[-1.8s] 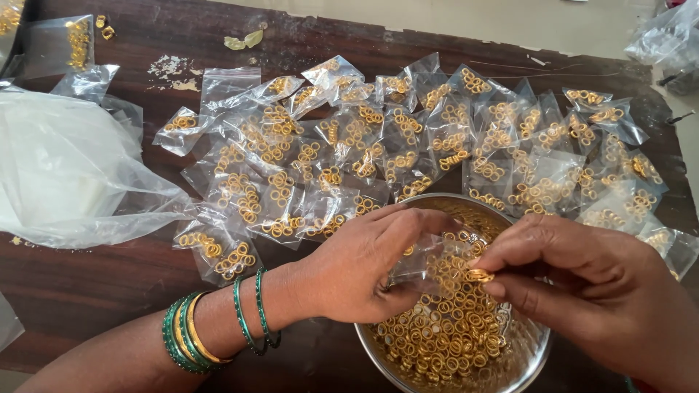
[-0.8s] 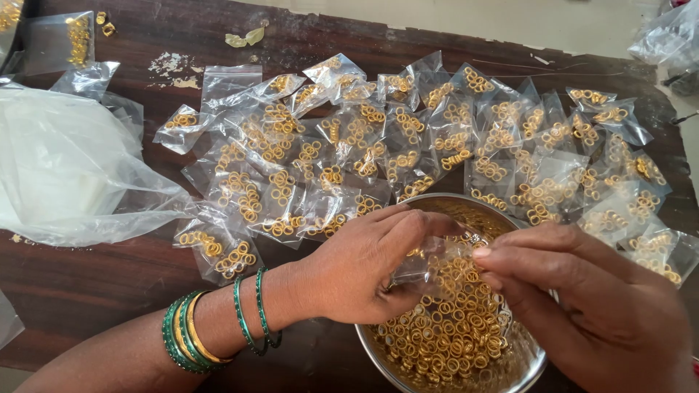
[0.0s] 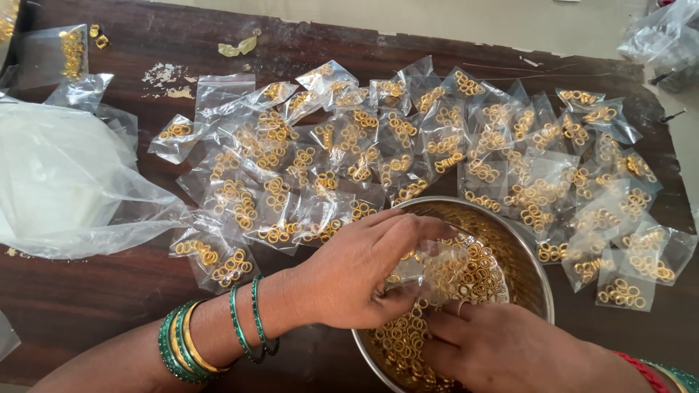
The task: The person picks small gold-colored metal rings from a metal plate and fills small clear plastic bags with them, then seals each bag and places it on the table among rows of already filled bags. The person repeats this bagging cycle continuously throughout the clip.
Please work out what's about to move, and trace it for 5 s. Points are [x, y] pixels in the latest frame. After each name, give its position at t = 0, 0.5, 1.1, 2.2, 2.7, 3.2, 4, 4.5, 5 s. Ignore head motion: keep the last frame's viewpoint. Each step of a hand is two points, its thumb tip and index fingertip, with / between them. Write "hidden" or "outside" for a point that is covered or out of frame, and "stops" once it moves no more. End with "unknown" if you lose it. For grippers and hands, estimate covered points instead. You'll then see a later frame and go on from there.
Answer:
small clear plastic bag: [421, 273] [418, 274] [421, 273] [420, 269] [420, 268] [416, 262] [445, 256] [430, 265] outside
pinch of small gold rings: hidden [510, 289] [479, 284] [467, 274] [459, 261] hidden hidden hidden hidden
left hand: [415, 294]/[445, 231] [417, 298]/[444, 233] [417, 298]/[444, 233] [420, 296]/[440, 231] [420, 297]/[440, 230] [408, 289]/[435, 222] [436, 272]/[477, 215] [431, 275]/[427, 258] [460, 268]/[470, 196]
right hand: [457, 382]/[445, 356] [517, 301]/[507, 288] [489, 291]/[481, 275] [473, 285]/[471, 259] [469, 281]/[466, 257] [518, 261]/[497, 243] [465, 269]/[449, 257] [459, 273]/[462, 262] outside

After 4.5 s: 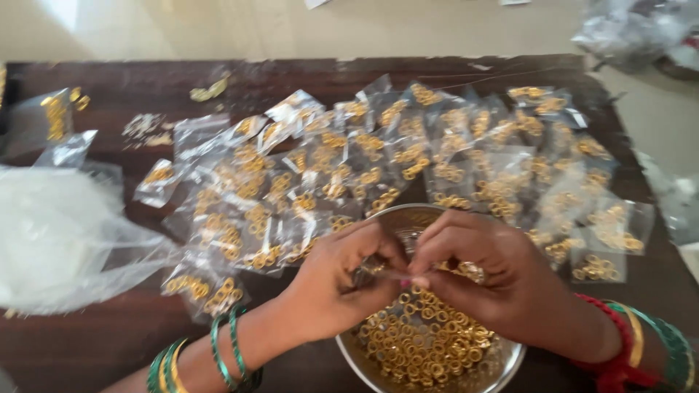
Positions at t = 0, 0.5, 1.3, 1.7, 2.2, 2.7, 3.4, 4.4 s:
small clear plastic bag: [395, 273] [642, 82] hidden hidden hidden hidden hidden hidden
small clear plastic bag: hidden hidden hidden hidden [489, 203] [441, 223] [418, 261] [402, 283]
left hand: [400, 283]/[394, 267] [422, 273]/[420, 205] [413, 239]/[408, 212] [382, 217]/[383, 179] [387, 216]/[384, 205] [407, 223]/[404, 219] [414, 260]/[398, 247] [412, 262]/[406, 254]
right hand: [421, 277]/[422, 266] [675, 76]/[675, 78] [501, 180]/[508, 174] [496, 219]/[479, 205] [501, 192]/[488, 193] [466, 226]/[440, 225] [431, 277]/[437, 255] [420, 330]/[418, 318]

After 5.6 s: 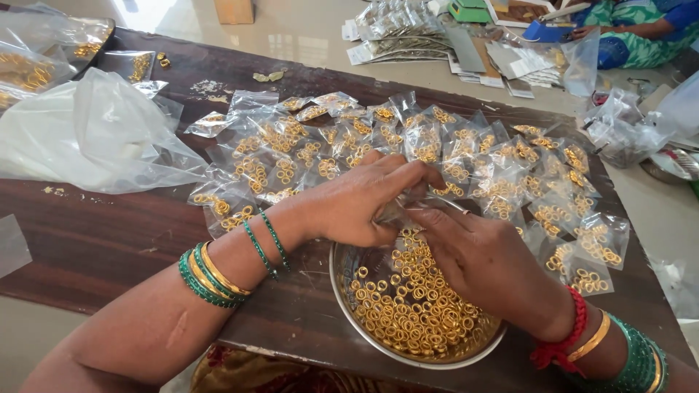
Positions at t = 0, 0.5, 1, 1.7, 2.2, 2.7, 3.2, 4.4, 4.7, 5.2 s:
left hand: [391, 238]/[439, 183] [404, 235]/[438, 193] [396, 235]/[425, 201] [398, 233]/[428, 197] [399, 239]/[429, 202] [398, 245]/[433, 204] [395, 246]/[426, 206] [400, 241]/[436, 206] [399, 242]/[440, 208] [398, 235]/[435, 203]
right hand: [425, 242]/[404, 206] [426, 244]/[418, 214] [444, 281]/[430, 275] [428, 323]/[412, 312] [453, 232]/[456, 220] [456, 218]/[459, 203] [450, 227]/[452, 215] [419, 342]/[413, 332] [412, 308]/[411, 307] [436, 288]/[428, 290]

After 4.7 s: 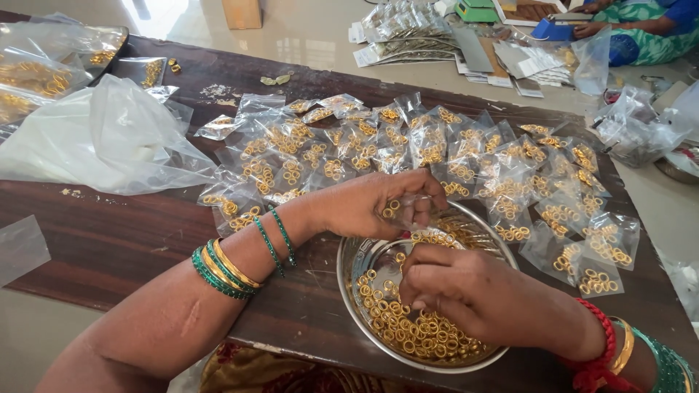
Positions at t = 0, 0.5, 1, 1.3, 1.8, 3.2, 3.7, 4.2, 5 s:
small clear plastic bag: [406, 210] [406, 207] [408, 209] [409, 209] [410, 210] [400, 186] [395, 189] [406, 205] [413, 217]
pinch of small gold rings: hidden [421, 274] [444, 217] [441, 215] [442, 208] [447, 212] [445, 215] [455, 208] [442, 211]
left hand: [403, 240]/[444, 206] [403, 234]/[439, 202] [401, 238]/[439, 200] [402, 239]/[438, 201] [402, 240]/[432, 204] [393, 182]/[441, 175] [380, 175]/[442, 172] [410, 253]/[433, 220] [413, 269]/[426, 243]
right hand: [416, 305]/[415, 304] [439, 284]/[432, 286] [463, 217]/[452, 211] [463, 216]/[454, 208] [463, 212]/[453, 200] [464, 213]/[453, 199] [460, 218]/[449, 205] [473, 210]/[463, 196] [460, 215]/[451, 202]

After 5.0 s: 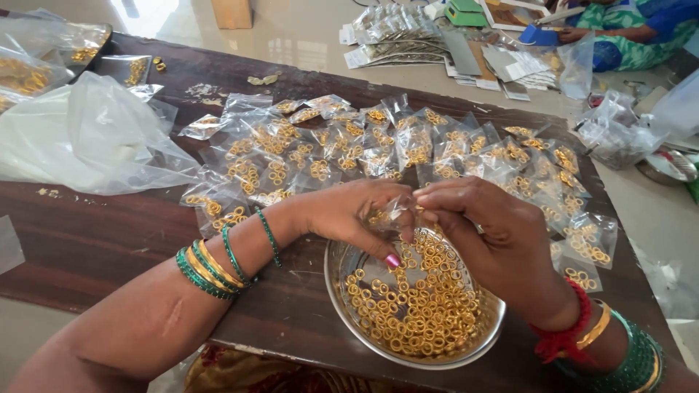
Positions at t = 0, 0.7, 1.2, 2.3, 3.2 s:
small clear plastic bag: [393, 216] [386, 220] [386, 222] [386, 218] [361, 134]
left hand: [393, 268]/[406, 242] [388, 268]/[418, 225] [388, 264]/[422, 225] [390, 262]/[405, 239] [362, 130]/[363, 118]
right hand: [437, 214]/[429, 201] [437, 274]/[418, 262] [413, 313]/[411, 313] [443, 220]/[426, 213] [403, 268]/[399, 254]

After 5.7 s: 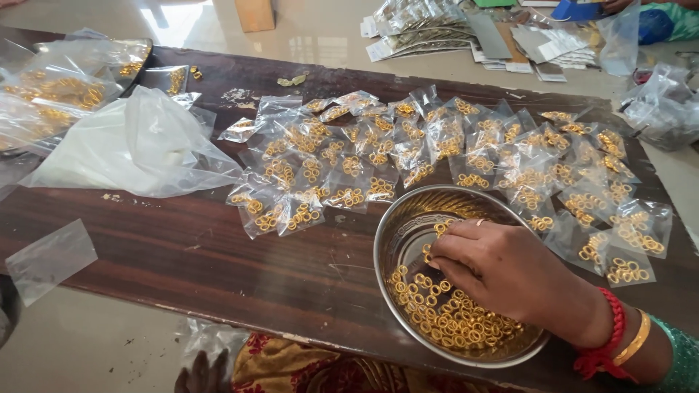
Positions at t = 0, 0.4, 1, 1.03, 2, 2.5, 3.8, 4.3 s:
bunch of empty clear plastic bags: hidden hidden [312, 199] [326, 189] [363, 219] stops
small clear plastic bag: hidden hidden hidden hidden [380, 148] [436, 163] [421, 153] [463, 187]
right hand: [439, 267]/[434, 254] [438, 266]/[434, 253] [434, 268]/[428, 253] [434, 267]/[429, 253] [439, 269]/[442, 254] [454, 238]/[463, 206] [496, 177]/[491, 144] [490, 190]/[484, 158]

